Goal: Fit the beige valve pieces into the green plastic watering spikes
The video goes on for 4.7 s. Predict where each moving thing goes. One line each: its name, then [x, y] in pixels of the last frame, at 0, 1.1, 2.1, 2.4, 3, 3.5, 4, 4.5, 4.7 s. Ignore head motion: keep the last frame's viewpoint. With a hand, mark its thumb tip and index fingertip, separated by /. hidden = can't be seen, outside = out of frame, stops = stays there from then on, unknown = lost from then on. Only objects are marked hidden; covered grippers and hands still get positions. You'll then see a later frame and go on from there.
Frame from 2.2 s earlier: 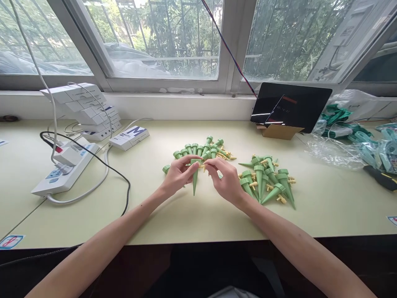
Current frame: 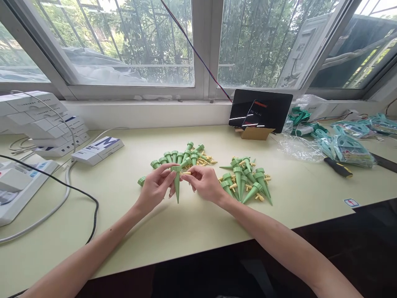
left hand: [176, 174]/[180, 167] [177, 176]/[180, 171] [177, 177]/[179, 173] [177, 179]/[180, 174] [179, 175]/[181, 172] [179, 175]/[178, 173] stops
right hand: [180, 176]/[184, 181] [187, 174]/[191, 184] [187, 175]/[194, 185] [187, 174]/[195, 186] [185, 176]/[188, 185] [188, 175]/[186, 179] [188, 176]/[187, 181] [187, 178]/[188, 184] [187, 177]/[188, 184]

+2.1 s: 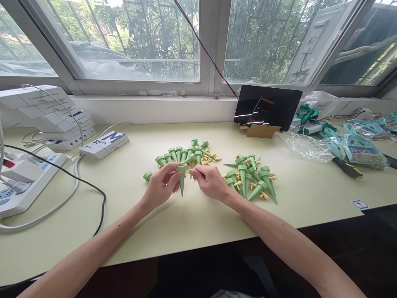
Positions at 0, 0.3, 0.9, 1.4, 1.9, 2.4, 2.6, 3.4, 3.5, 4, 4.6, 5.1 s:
right hand: [191, 170]/[198, 181] [191, 169]/[199, 182] [189, 171]/[192, 181] [192, 170]/[190, 174] [193, 172]/[191, 177] [191, 174]/[192, 180] [191, 173]/[192, 180] [190, 172]/[196, 181] [190, 172]/[199, 181] [191, 172]/[195, 181] stops

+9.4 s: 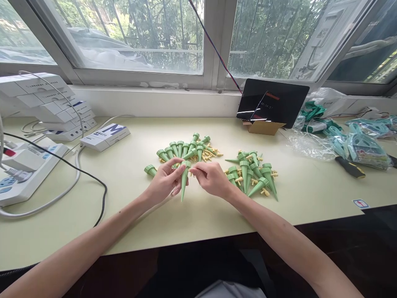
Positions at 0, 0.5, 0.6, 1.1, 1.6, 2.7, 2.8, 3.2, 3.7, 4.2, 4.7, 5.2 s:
green plastic watering spike: [184, 178] [177, 177] [177, 178] [176, 178] [175, 178] [178, 173] [177, 173] [180, 179] [187, 185] stops
beige valve piece: [190, 171] [189, 173] [189, 173] hidden hidden [187, 165] [186, 164] [190, 173] [195, 180] [195, 184] stops
left hand: [187, 166]/[187, 166] [187, 165]/[192, 165] [188, 165]/[192, 167] [189, 166]/[188, 171] [189, 166]/[188, 171] [184, 159]/[181, 159] [183, 160]/[178, 158] [190, 169]/[184, 166] [195, 178]/[191, 176] [195, 179]/[192, 179] [196, 176]/[191, 179] [186, 166]/[185, 173]
right hand: [191, 170]/[198, 179] [188, 171]/[199, 182] [187, 171]/[200, 182] [188, 173]/[198, 183] [188, 173]/[196, 184] [195, 162]/[194, 166] [196, 161]/[195, 165] [208, 152]/[205, 153] [198, 159]/[198, 163] [194, 160]/[198, 162] stops

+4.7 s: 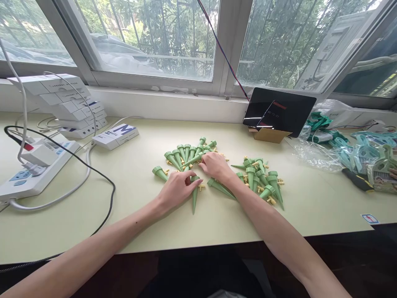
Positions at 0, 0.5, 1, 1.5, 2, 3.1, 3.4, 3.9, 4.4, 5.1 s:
green plastic watering spike: [195, 193] [194, 191] [194, 191] [194, 191] [194, 191] [194, 193] [194, 193] [194, 193] [193, 187] [194, 177]
beige valve piece: [202, 187] [201, 186] [201, 186] [201, 186] [201, 186] [201, 186] [201, 185] [201, 183] [200, 180] [200, 169]
left hand: [202, 180]/[197, 181] [193, 169]/[191, 175] [192, 169]/[190, 174] [191, 169]/[190, 174] [192, 169]/[190, 174] [197, 180]/[195, 181] [193, 180]/[191, 185] [194, 180]/[192, 184] [197, 176]/[195, 176] [194, 169]/[193, 168]
right hand: [200, 164]/[204, 165] [201, 163]/[204, 165] [203, 162]/[204, 165] [202, 167]/[205, 168] [200, 164]/[199, 167] [196, 163]/[193, 163] [195, 166]/[191, 164] [197, 166]/[193, 163] [203, 159]/[198, 158] [207, 166]/[202, 163]

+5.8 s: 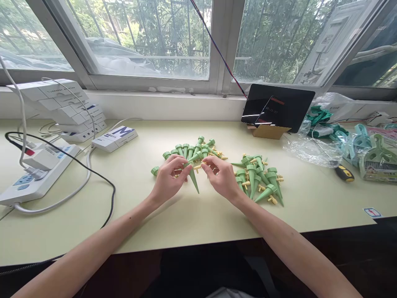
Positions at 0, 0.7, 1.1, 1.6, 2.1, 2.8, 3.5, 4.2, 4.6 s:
right hand: [203, 164]/[202, 165] [198, 169]/[199, 170] [199, 171]/[198, 171] [198, 170]/[199, 172] [199, 169]/[200, 176] [198, 171]/[198, 173] [197, 171]/[198, 171] [198, 169]/[201, 181] [197, 172]/[197, 167]

